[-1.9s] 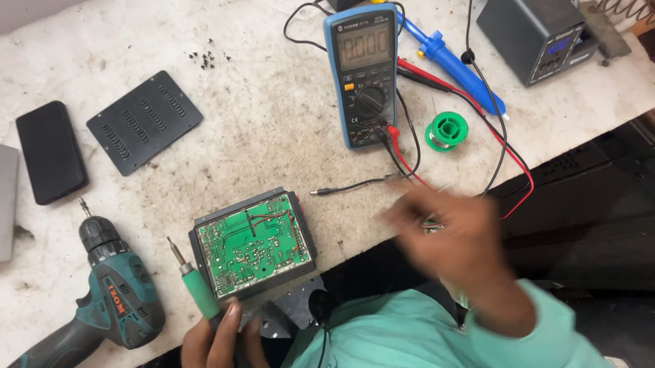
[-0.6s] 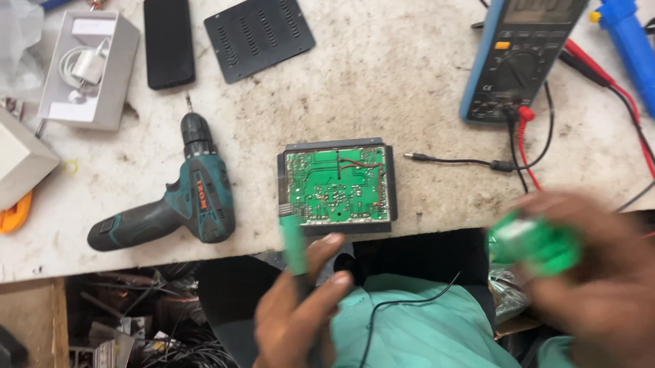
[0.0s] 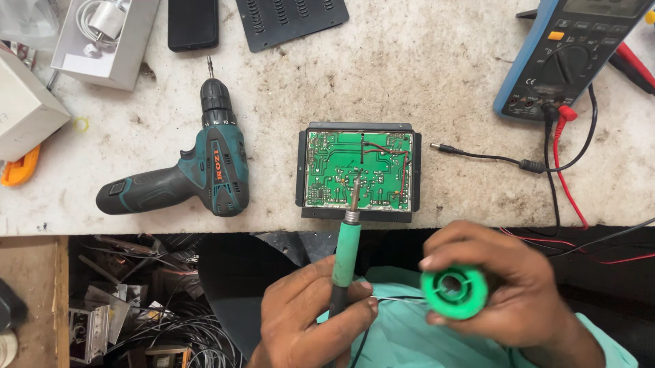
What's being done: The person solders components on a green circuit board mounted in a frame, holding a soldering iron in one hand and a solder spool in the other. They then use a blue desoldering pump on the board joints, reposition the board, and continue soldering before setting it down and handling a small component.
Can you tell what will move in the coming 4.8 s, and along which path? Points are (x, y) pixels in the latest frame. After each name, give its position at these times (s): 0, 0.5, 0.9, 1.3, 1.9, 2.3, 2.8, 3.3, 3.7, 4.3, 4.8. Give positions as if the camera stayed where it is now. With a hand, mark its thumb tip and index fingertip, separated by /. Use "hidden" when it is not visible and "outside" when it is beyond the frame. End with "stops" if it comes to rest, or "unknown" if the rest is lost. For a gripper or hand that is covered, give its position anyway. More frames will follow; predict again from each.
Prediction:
green-handled soldering iron: (346, 256) (327, 218) (329, 219) (329, 217) (329, 216) (328, 215) (325, 219) stops
green solder spool: (454, 291) (490, 193) (468, 196) (462, 194) (461, 195) (464, 192) (467, 194) (459, 196) (459, 197) (460, 199) (455, 201)
left hand: (367, 329)/(362, 298) (311, 244)/(305, 217) (316, 239)/(307, 220) (313, 236)/(306, 216) (310, 232)/(308, 215) (309, 231)/(307, 214) (306, 233)/(303, 218) (309, 235)/(305, 219) (310, 236)/(308, 219) (306, 237)/(302, 223) (304, 231)/(301, 219)
right hand: (430, 326)/(425, 268) (452, 205)/(472, 176) (429, 202)/(450, 175) (424, 201)/(444, 173) (423, 201)/(440, 175) (423, 199)/(443, 171) (427, 200)/(447, 173) (421, 204)/(439, 177) (420, 205)/(438, 177) (422, 206)/(440, 179) (418, 208)/(433, 181)

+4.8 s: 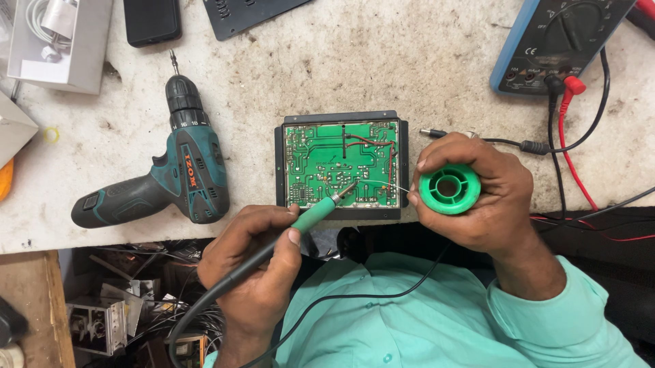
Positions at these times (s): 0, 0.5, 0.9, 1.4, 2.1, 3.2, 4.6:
green-handled soldering iron: (312, 216) (311, 214) (294, 213) (303, 215) stops
green solder spool: (449, 189) (446, 188) (465, 178) (446, 180) (439, 184) (447, 178) (439, 178)
left hand: (291, 230)/(288, 217) (291, 227)/(287, 214) (271, 224)/(269, 212) (281, 227)/(278, 215) stops
right hand: (411, 197)/(425, 168) (410, 198)/(422, 168) (419, 185)/(440, 160) (408, 190)/(419, 160) (404, 195)/(413, 164) (409, 189)/(420, 159) (403, 188)/(416, 159)

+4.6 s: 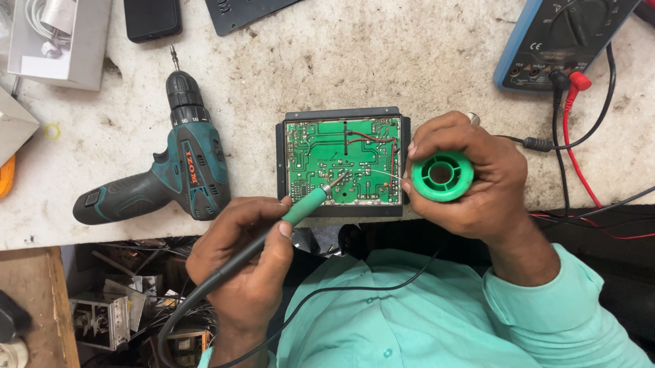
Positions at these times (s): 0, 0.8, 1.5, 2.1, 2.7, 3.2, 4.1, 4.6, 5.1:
green solder spool: (442, 175) (437, 177) (446, 170) (424, 175) stops
right hand: (405, 185)/(419, 156) (402, 187)/(413, 156) (407, 181)/(421, 150) (388, 183)/(399, 155) stops

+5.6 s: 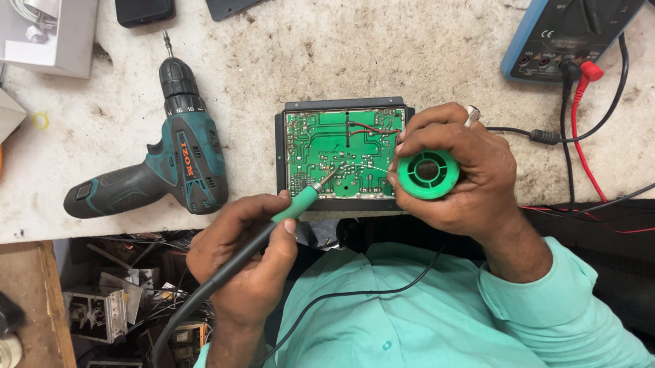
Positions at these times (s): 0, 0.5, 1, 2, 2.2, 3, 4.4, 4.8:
green solder spool: (428, 174) (423, 176) (425, 176) (418, 180) (424, 179) (410, 181) (414, 176) (409, 174)
right hand: (391, 177)/(403, 150) (390, 181)/(400, 152) (389, 182)/(403, 154) (387, 184)/(395, 160) (390, 182)/(400, 156) (380, 183)/(389, 160) (380, 180)/(391, 155) (377, 177)/(387, 152)

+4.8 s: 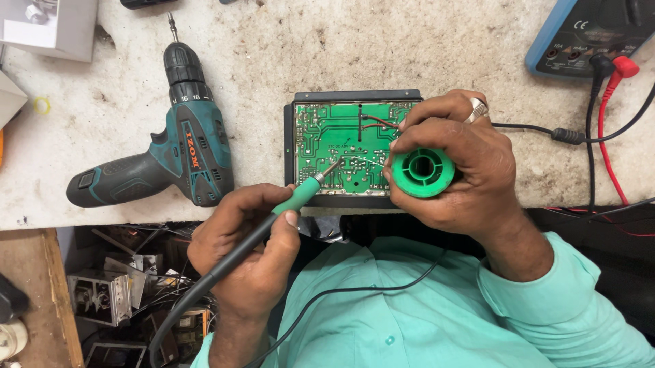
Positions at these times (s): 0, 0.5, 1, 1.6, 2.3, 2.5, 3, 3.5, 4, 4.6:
green-handled soldering iron: (297, 198) (297, 199) (295, 202) (298, 203) (278, 215) (278, 227) (253, 212) (151, 249) (308, 267) (289, 196)
green solder spool: (423, 171) (420, 172) (421, 175) (418, 174) (470, 29) (446, 25) stops
blue desoldering pump: hidden hidden hidden hidden hidden outside outside (651, 82) (496, 300) outside
left hand: (287, 211)/(279, 191) (290, 213)/(283, 192) (286, 216)/(278, 195) (291, 220)/(285, 200) (273, 236)/(256, 210) (272, 251)/(255, 226) (254, 233)/(245, 209) (193, 319)/(169, 273) (312, 366)/(314, 303) (258, 228)/(258, 192)
right hand: (388, 173)/(401, 147) (387, 175)/(398, 152) (386, 177)/(397, 154) (385, 177)/(395, 153) (457, 53)/outside (446, 61)/outside outside (624, 178)/outside (368, 318)/(377, 301) outside

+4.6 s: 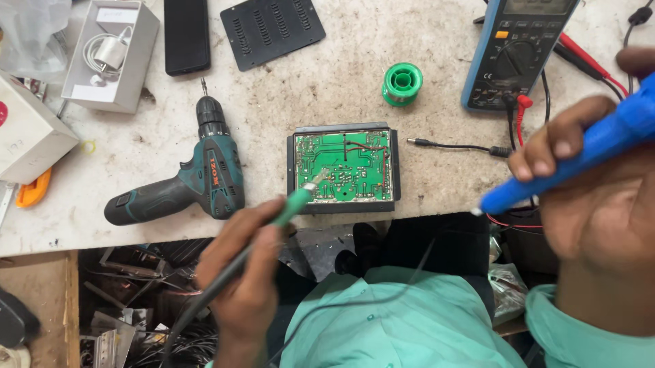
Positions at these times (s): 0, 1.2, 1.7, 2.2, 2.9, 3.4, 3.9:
green-handled soldering iron: (291, 209) (323, 208) (326, 209) (328, 211) (287, 213) (350, 228) (275, 206)
blue desoldering pump: (599, 143) (470, 102) (468, 104) (462, 109) (534, 135) (467, 276) (559, 183)
left hand: (265, 234)/(265, 207) (318, 220)/(314, 203) (323, 222)/(317, 204) (325, 224)/(319, 206) (291, 239)/(277, 212) (342, 314)/(350, 250) (271, 227)/(262, 196)
right hand: outside/(577, 103) (531, 125)/(467, 83) (526, 128)/(465, 87) (519, 133)/(461, 97) (557, 150)/(526, 113) (372, 303)/(379, 293) (529, 253)/(531, 187)

